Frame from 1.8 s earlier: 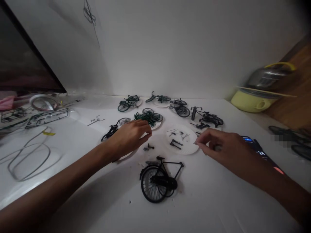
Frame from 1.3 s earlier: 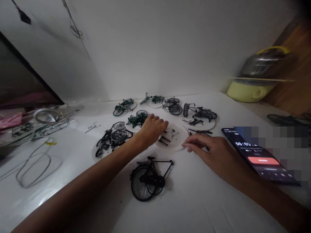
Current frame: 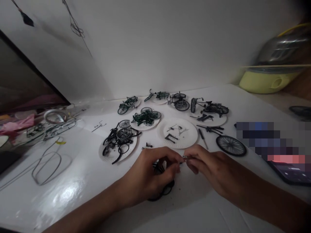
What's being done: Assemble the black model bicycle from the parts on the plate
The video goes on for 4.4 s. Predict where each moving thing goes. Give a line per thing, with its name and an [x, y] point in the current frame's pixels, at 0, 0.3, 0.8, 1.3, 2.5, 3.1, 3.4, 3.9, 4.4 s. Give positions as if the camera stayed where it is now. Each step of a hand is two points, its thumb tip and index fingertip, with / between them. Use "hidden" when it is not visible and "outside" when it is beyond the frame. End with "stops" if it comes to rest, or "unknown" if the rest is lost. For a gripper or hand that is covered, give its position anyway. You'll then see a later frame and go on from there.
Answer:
thin silver metal bicycle part: [184, 159] [185, 162] [184, 163] [183, 161] [182, 161] [186, 176] [184, 179] [182, 162] [182, 162]
left hand: [179, 167]/[185, 164] [179, 172]/[188, 168] [177, 171]/[187, 168] [177, 169]/[185, 168] [174, 167]/[177, 169] [169, 159]/[174, 158] [171, 161]/[175, 160] [176, 165]/[181, 164] [176, 167]/[183, 166]
right hand: [190, 162]/[182, 162] [191, 162]/[184, 163] [189, 163]/[184, 165] [195, 163]/[184, 163] [184, 163]/[184, 164] [191, 170]/[187, 174] [197, 176]/[191, 186] [188, 161]/[182, 160] [188, 162]/[185, 163]

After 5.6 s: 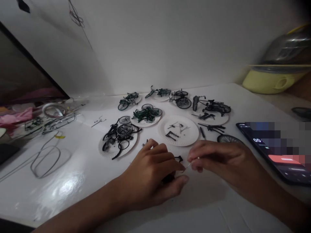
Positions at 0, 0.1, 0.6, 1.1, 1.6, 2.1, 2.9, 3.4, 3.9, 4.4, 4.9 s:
black model bicycle frame with rear wheel: [168, 177] [168, 177] [168, 177] [168, 177] [168, 177] [168, 177] [168, 177] [168, 177] [168, 177] [152, 173] [156, 175]
thin silver metal bicycle part: [188, 166] [195, 150] [203, 131] [205, 129] [197, 141] [190, 152] [189, 157] [191, 159] [166, 177] [149, 158] [151, 162]
left hand: [186, 177]/[184, 174] [182, 168]/[181, 168] [165, 138]/[164, 140] [181, 120]/[183, 124] [162, 128]/[167, 129] [168, 143]/[181, 141] [184, 153]/[187, 151] [159, 129]/[160, 124] [145, 147]/[150, 147] [142, 176]/[143, 164] [149, 199]/[153, 165]
right hand: [189, 160]/[191, 162] [195, 148]/[195, 144] [213, 125]/[209, 120] [215, 122]/[209, 121] [201, 133]/[196, 133] [190, 146]/[186, 146] [192, 155]/[194, 157] [193, 155]/[191, 153] [171, 174]/[173, 177] [156, 164]/[154, 167] [157, 165]/[154, 166]

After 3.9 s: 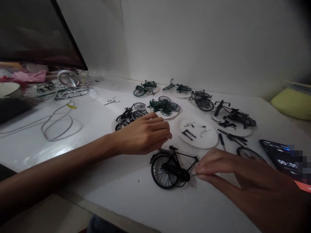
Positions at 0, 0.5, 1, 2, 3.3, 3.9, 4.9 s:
black model bicycle frame with rear wheel: [172, 169] [170, 167] [172, 169] [179, 171] [173, 160] [178, 156] [174, 155]
thin silver metal bicycle part: [194, 175] [171, 150] [173, 155] [180, 144] [175, 147] [180, 138] [177, 143]
left hand: [168, 138]/[170, 140] [159, 166]/[161, 155] [162, 191]/[171, 158] [173, 168]/[167, 170] [169, 164]/[162, 165] [175, 165]/[182, 164] [167, 153]/[164, 157]
right hand: [200, 174]/[204, 177] [179, 158]/[178, 161] [178, 160]/[179, 160] [184, 153]/[186, 154] [179, 147]/[183, 149] [181, 142]/[184, 143] [180, 140]/[183, 144]

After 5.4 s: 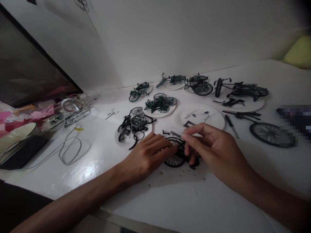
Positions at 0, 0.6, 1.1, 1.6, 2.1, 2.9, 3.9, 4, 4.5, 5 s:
black model bicycle frame with rear wheel: [181, 151] [182, 161] [181, 164] [180, 164] [184, 170] [189, 173] [185, 175] stops
thin silver metal bicycle part: [181, 136] [181, 145] [178, 144] [179, 148] [178, 154] [177, 152] [177, 158] stops
left hand: [171, 154]/[178, 151] [171, 153]/[178, 153] [172, 151]/[175, 152] [172, 153]/[175, 155] [174, 159]/[177, 160] [178, 160]/[175, 162] [176, 161]/[174, 162] stops
right hand: [181, 134]/[185, 138] [187, 148]/[187, 151] [183, 150]/[185, 155] [186, 153]/[182, 157] [180, 150]/[186, 156] [180, 153]/[186, 159] [179, 156]/[186, 160] [178, 157]/[182, 158] [178, 158]/[178, 161] [180, 158]/[182, 164]

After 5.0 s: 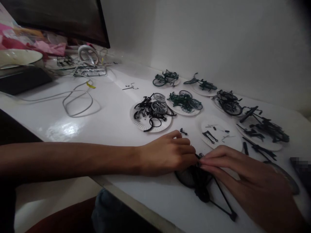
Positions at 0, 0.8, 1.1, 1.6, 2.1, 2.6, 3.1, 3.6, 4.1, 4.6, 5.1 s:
black model bicycle frame with rear wheel: [199, 179] [201, 180] [207, 176] [201, 180] [201, 177] [211, 185] [217, 192] [216, 187] [207, 181] [205, 166] [207, 178]
thin silver metal bicycle part: [199, 163] [199, 160] [203, 153] [204, 157] [204, 161] [204, 164] [208, 170] [206, 164] [204, 158] [203, 153] [203, 160]
left hand: [195, 162]/[188, 163] [195, 161]/[189, 164] [195, 158]/[191, 160] [192, 161]/[186, 164] [192, 158]/[188, 161] [193, 163]/[194, 168] [197, 171]/[201, 173] [197, 165]/[202, 166] [196, 163]/[198, 167] [196, 156]/[197, 160] [199, 163]/[194, 167]
right hand: [203, 163]/[203, 170] [202, 161]/[204, 166] [214, 160]/[206, 160] [203, 161]/[203, 164] [204, 158]/[202, 157] [203, 156]/[206, 159] [204, 159]/[212, 168] [205, 155]/[204, 163] [203, 159]/[206, 166] [205, 166]/[210, 157] [212, 164]/[208, 164]

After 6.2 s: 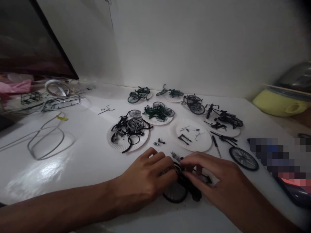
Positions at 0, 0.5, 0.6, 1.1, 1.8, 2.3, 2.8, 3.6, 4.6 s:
black model bicycle frame with rear wheel: [183, 183] [183, 179] [185, 181] [184, 187] [179, 181] [179, 181] [178, 177] [180, 183] [179, 183]
left hand: [172, 175]/[170, 181] [173, 175]/[171, 178] [173, 175]/[172, 178] [174, 178]/[169, 184] [173, 180]/[172, 177] [172, 179]/[172, 173] [169, 164]/[171, 163] [176, 168]/[176, 170] [170, 169]/[174, 170]
right hand: [189, 168]/[184, 169] [183, 177]/[180, 171] [186, 172]/[181, 170] [185, 177]/[182, 177] [183, 171]/[176, 172] [182, 173]/[178, 173] [182, 171]/[178, 173] [182, 172]/[184, 179] [180, 174]/[174, 177]

